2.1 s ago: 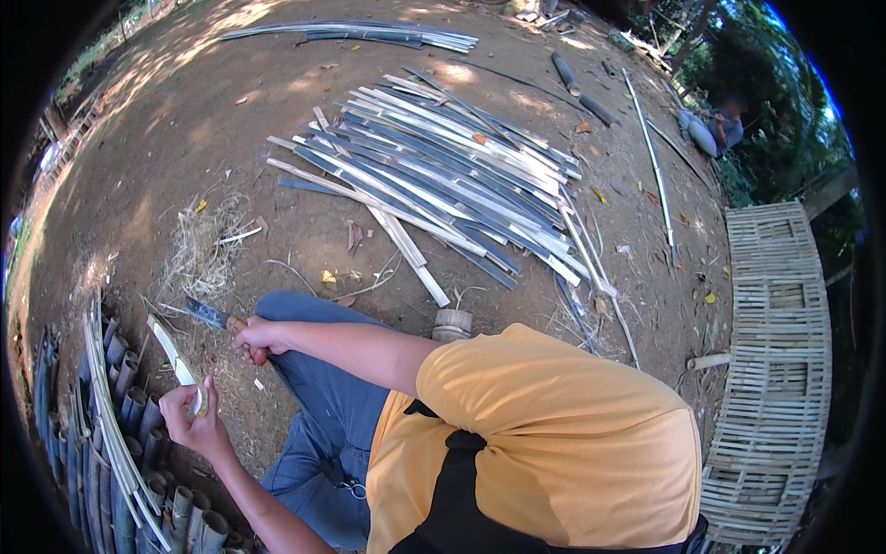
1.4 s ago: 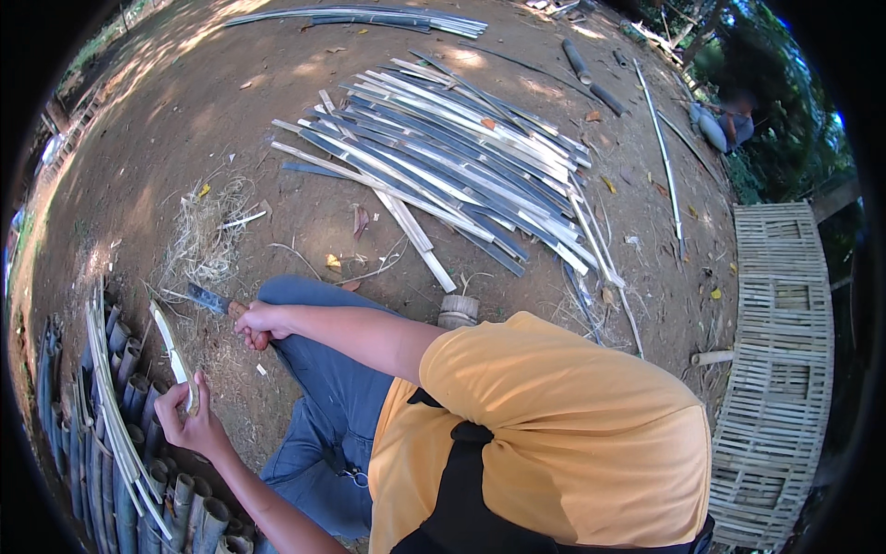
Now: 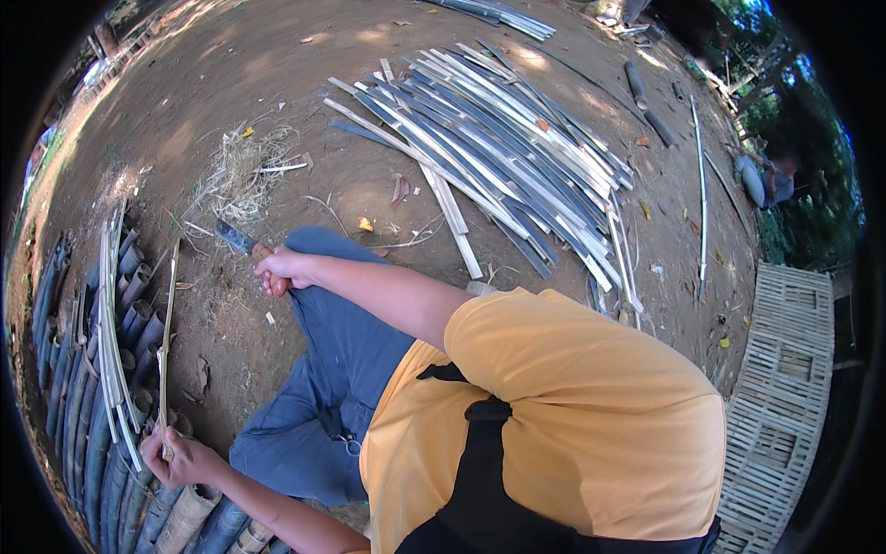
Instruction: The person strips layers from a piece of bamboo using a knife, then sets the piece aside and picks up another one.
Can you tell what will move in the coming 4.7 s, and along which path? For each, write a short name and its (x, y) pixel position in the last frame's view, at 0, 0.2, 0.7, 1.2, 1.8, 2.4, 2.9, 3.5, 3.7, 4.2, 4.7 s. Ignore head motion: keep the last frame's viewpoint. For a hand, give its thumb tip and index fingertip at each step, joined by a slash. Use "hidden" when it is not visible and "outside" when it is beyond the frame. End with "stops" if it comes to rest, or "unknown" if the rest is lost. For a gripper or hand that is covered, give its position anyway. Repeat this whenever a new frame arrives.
flat split bamboo strip: (166, 346) (160, 357) (148, 365) (137, 432) (160, 441) (169, 431) (166, 430) (164, 418) (163, 413) (159, 417) (160, 431)
long knife with wooden handle: (252, 248) (248, 251) (249, 255) (245, 245) (211, 324) (199, 386) (194, 337) (206, 336) (202, 309) (208, 292) (195, 335)
left hand: (161, 425)/(161, 435) (154, 460)/(156, 461) (111, 492)/(109, 475) (134, 505)/(124, 510) (168, 491)/(162, 507) (178, 521)/(177, 529) (176, 511)/(175, 520) (173, 513)/(170, 522) (168, 511)/(165, 521) (161, 499)/(160, 513) (160, 495)/(159, 513)
right hand: (255, 274)/(264, 272) (252, 274)/(262, 273) (253, 273)/(260, 271) (268, 258)/(275, 259) (251, 332)/(249, 320) (246, 355)/(240, 350) (227, 323)/(230, 320) (245, 311)/(240, 305) (243, 300)/(240, 295) (243, 293)/(247, 292) (237, 310)/(237, 307)

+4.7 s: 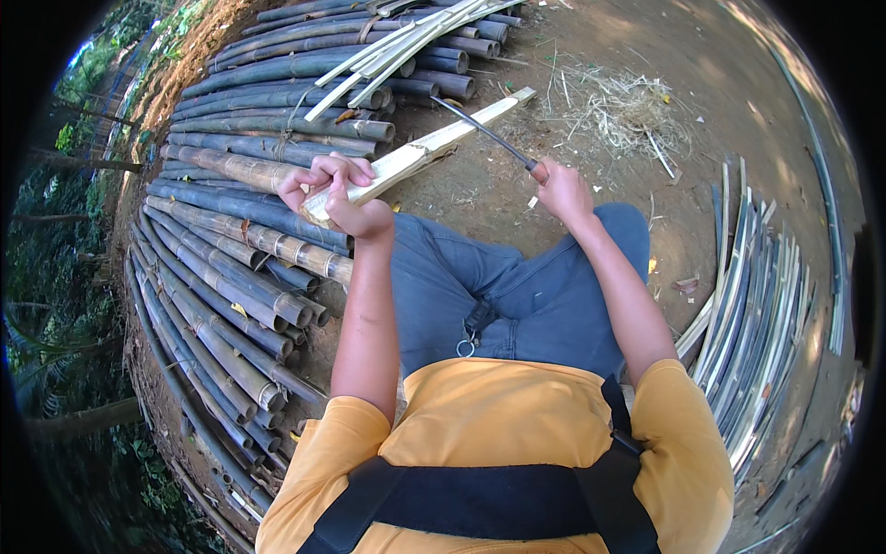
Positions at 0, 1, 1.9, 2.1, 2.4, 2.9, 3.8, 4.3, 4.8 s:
flat split bamboo strip: (418, 152) (295, 142) (303, 114) (295, 119) (290, 123) (283, 129) (280, 144) (280, 153) (296, 149)
long knife with wooden handle: (496, 138) (446, 148) (486, 139) (458, 149) (461, 142) (452, 155) (471, 157) (459, 154) (550, 165)
left hand: (337, 173)/(310, 176) (136, 153)/(126, 160) (142, 107)/(134, 112) (136, 122)/(130, 128) (139, 127)/(133, 129) (138, 142)/(129, 130) (143, 161)/(136, 161) (140, 180)/(134, 178) (156, 169)/(147, 169)
right hand: (543, 176)/(543, 173) (504, 182)/(505, 178) (515, 173)/(516, 171) (501, 181)/(503, 176) (504, 183)/(508, 178) (495, 190)/(500, 183) (509, 191)/(512, 186) (501, 187)/(504, 185) (551, 181)/(551, 189)

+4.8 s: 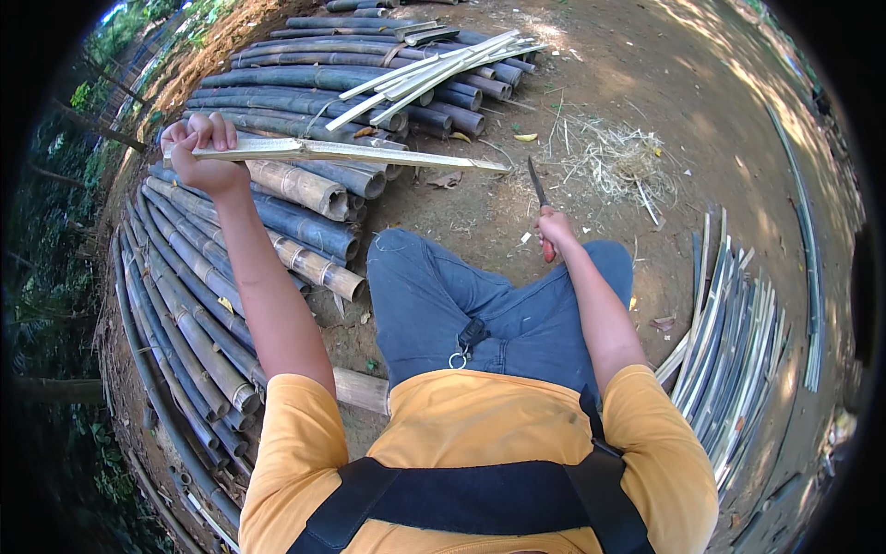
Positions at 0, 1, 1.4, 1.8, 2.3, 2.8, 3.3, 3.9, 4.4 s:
flat split bamboo strip: (330, 151) (309, 160) (317, 161) (329, 161) (481, 32) (572, 18) (424, 147) (371, 204) (363, 219)
long knife with wooden handle: (541, 202) (487, 274) (487, 274) (487, 274) (487, 274) (487, 274) (487, 274) (487, 274) (486, 262)
left hand: (195, 135)/(185, 134) (189, 152)/(177, 150) (194, 160)/(191, 121) (204, 164)/(214, 98) (310, 144)/(306, 128) (509, 233)/(502, 214) (419, 173)/(397, 156) (408, 195)/(402, 187) (413, 200)/(407, 196)
right hand: (539, 219)/(538, 226) (470, 201)/(474, 172) (412, 180)/(392, 142) (400, 164)/(387, 148) (482, 43)/(483, 33) (634, 1)/(639, 8) (516, 126)/(515, 126) (457, 188)/(447, 195) (487, 293)/(512, 262)

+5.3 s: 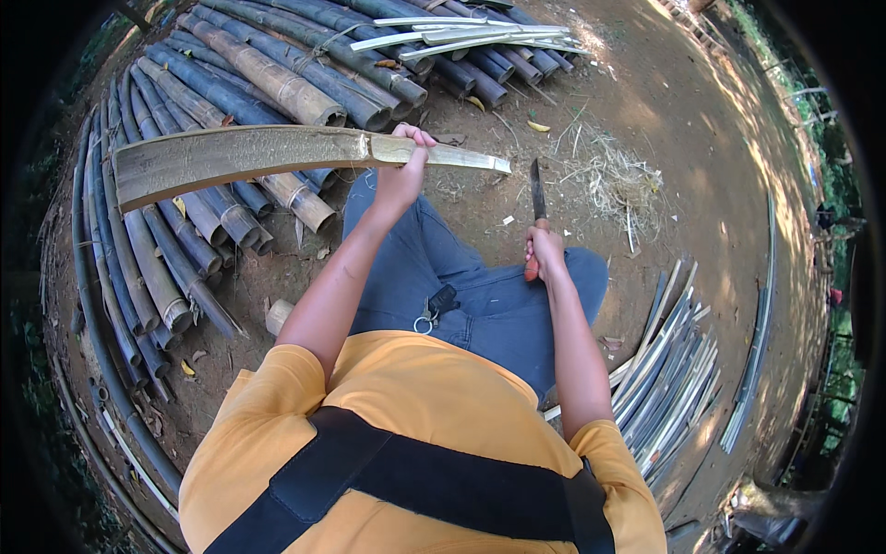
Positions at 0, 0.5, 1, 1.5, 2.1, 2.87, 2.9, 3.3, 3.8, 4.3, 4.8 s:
flat split bamboo strip: (363, 148) (360, 138) (369, 142) (369, 132) (371, 129) (372, 135) (372, 136) (369, 131) (369, 124) (361, 120) (357, 122)
long knife with wooden handle: (539, 216) (477, 166) (512, 171) (524, 172) (503, 166) (521, 167) (519, 166) (527, 169) (512, 160) (503, 162) (496, 166)
left hand: (423, 152)/(420, 143) (430, 141)/(428, 136) (437, 145)/(433, 136) (416, 134)/(412, 125) (411, 131)/(411, 121) (427, 139)/(426, 127) (425, 138)/(424, 126) (424, 134)/(421, 124) (421, 130)/(421, 120) (405, 124)/(406, 118) (399, 127)/(397, 117)
right hand: (528, 233)/(530, 236) (493, 225)/(500, 220) (502, 219)/(507, 219) (496, 216)/(502, 214) (484, 215)/(488, 211) (481, 215)/(487, 214) (480, 217)/(487, 214) (498, 215)/(502, 215) (483, 218)/(488, 214) stops

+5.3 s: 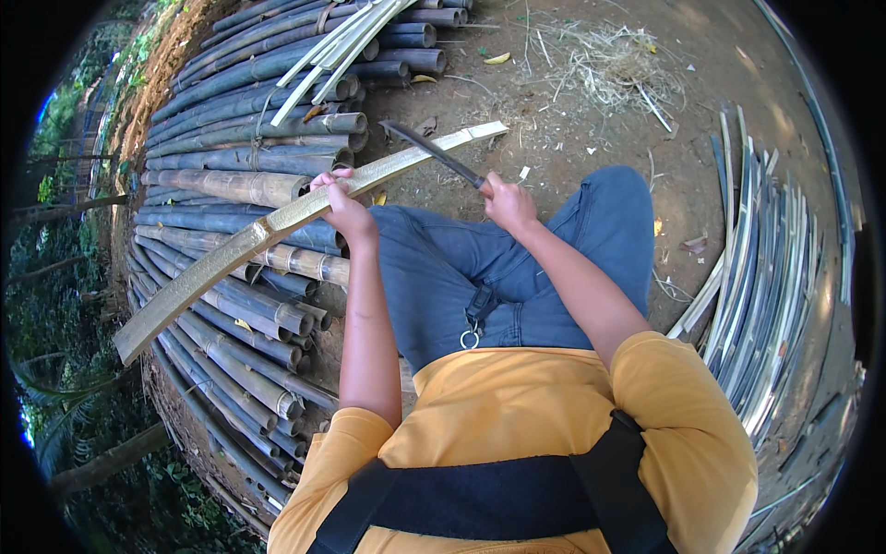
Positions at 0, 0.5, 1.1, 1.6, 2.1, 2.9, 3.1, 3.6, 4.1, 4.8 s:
long knife with wooden handle: (446, 158) (475, 145) (477, 152) (454, 154) (454, 162) (477, 156) (445, 163) (449, 164) (458, 160) (472, 148)
left hand: (334, 183)/(330, 176) (335, 185)/(334, 179) (334, 184)/(338, 182) (343, 182)/(340, 176) (333, 189)/(328, 185) (324, 186)/(326, 183) (326, 184)/(328, 180) (327, 189)/(329, 185) (338, 193)/(331, 186) (353, 179)/(342, 152)
right hand: (492, 193)/(496, 186) (503, 183)/(507, 179) (504, 183)/(511, 179) (493, 196)/(497, 189) (497, 193)/(503, 188) (509, 190)/(514, 188) (492, 192)/(497, 188) (499, 195)/(502, 187) (496, 189)/(502, 185) (509, 196)/(512, 190)

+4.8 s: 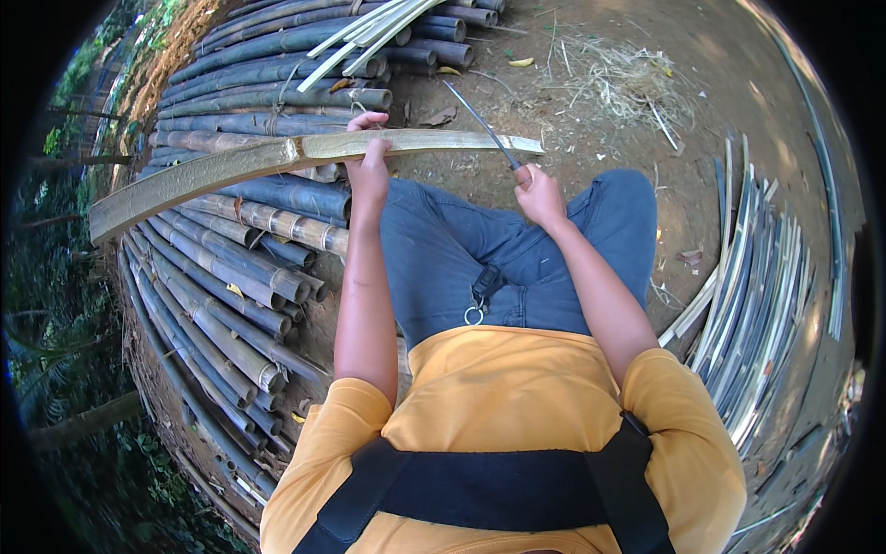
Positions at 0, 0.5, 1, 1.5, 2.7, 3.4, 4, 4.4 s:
flat split bamboo strip: (327, 145) (338, 125) (342, 92) (338, 90) (336, 104) (335, 119) (342, 118) (345, 121)
long knife with wooden handle: (493, 136) (509, 133) (476, 109) (460, 116) (438, 119) (459, 126) (502, 137) (522, 143)
left hand: (382, 141)/(376, 114) (403, 125)/(382, 103) (384, 89)/(371, 82) (350, 80)/(351, 83) (342, 96)/(334, 93) (335, 112)/(329, 109) stops
right hand: (523, 185)/(526, 180) (528, 188)/(533, 184) (512, 179)/(517, 172) (500, 182)/(505, 173) (473, 158)/(480, 161) (492, 165)/(498, 166) (523, 174)/(526, 173) (527, 162)/(531, 163)

